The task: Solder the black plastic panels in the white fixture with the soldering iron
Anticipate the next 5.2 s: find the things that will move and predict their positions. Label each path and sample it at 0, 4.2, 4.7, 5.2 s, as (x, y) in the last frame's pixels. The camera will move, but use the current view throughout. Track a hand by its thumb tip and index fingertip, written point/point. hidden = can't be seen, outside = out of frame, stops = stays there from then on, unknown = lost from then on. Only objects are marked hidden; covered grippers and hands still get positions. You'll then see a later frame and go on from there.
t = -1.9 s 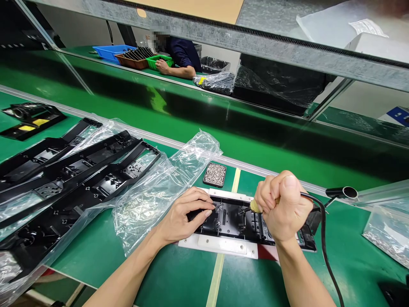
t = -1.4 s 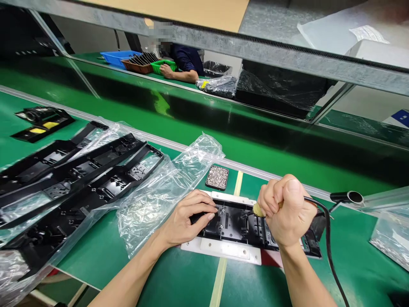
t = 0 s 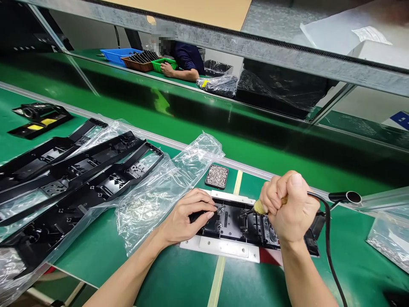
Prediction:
yellow-handled soldering iron: (265, 206) (390, 209) stops
black plastic panel: (248, 225) (256, 183) (261, 191) (264, 198)
left hand: (211, 212)/(219, 212) (207, 215)/(208, 218) (203, 218)/(205, 218) (202, 219)/(207, 215)

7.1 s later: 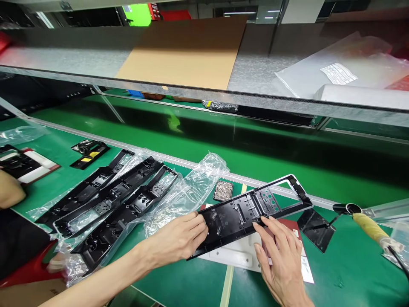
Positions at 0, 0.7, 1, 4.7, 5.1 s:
black plastic panel: (246, 213) (199, 167) (199, 164) (286, 153) (286, 153)
black plastic panel: (89, 188) (89, 188) (89, 188) (187, 214) (258, 240)
clear plastic bag: (187, 193) hidden hidden (280, 164) (280, 164)
left hand: (203, 232)/(206, 229) (163, 192)/(177, 194) (159, 192)/(174, 192) (149, 209)/(138, 207) (214, 221)/(207, 218)

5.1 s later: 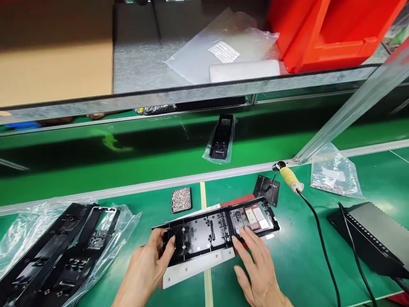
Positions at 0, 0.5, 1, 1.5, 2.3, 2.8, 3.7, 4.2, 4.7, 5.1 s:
yellow-handled soldering iron: (288, 177) (288, 177) (288, 177) (288, 177) (288, 177) (288, 177) (288, 177) (288, 177) (289, 178) (272, 192)
left hand: (173, 238)/(169, 237) (181, 240)/(172, 246) (179, 242)/(168, 248) (184, 242)/(175, 242) (182, 200)/(185, 202) (184, 198)/(186, 202) (214, 238)/(218, 236) (215, 239)/(219, 236) (213, 240)/(218, 236) (205, 245)/(214, 237)
right hand: (240, 263)/(234, 241) (235, 251)/(231, 229) (229, 252)/(227, 229) (232, 248)/(230, 227) (240, 249)/(234, 234) (241, 248)/(233, 236) (244, 246)/(236, 238) (271, 218)/(268, 206) (278, 186)/(297, 174) unknown

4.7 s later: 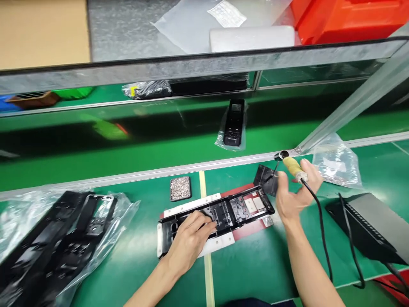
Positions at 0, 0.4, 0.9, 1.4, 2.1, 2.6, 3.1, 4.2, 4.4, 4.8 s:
yellow-handled soldering iron: (293, 167) (277, 181) (238, 214) (205, 231) (202, 228) (205, 229) (207, 227) (201, 230) stops
black plastic panel: (220, 217) (210, 222) stops
left hand: (213, 228)/(218, 224) (205, 232)/(214, 225) (185, 227)/(192, 219) (152, 214)/(154, 208) (153, 213)/(156, 207) (163, 201)/(167, 196) (177, 185)/(180, 187) (207, 207)/(207, 212) (210, 209)/(209, 215) (207, 213)/(208, 220)

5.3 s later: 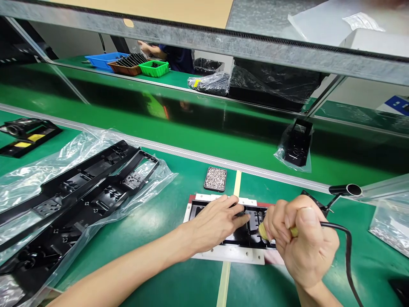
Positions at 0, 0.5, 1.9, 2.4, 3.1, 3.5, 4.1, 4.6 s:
yellow-handled soldering iron: (273, 230) (274, 231) (292, 228) (277, 234) (276, 225) (282, 234) (288, 226) (287, 229)
left hand: (235, 223)/(248, 217) (220, 205)/(234, 200) unknown
right hand: (301, 203)/(290, 231) (301, 203)/(290, 229) (295, 201)/(285, 221) (302, 204)/(291, 232) (300, 207)/(293, 234) (303, 209)/(294, 233) (295, 211)/(290, 232) (292, 214)/(286, 233)

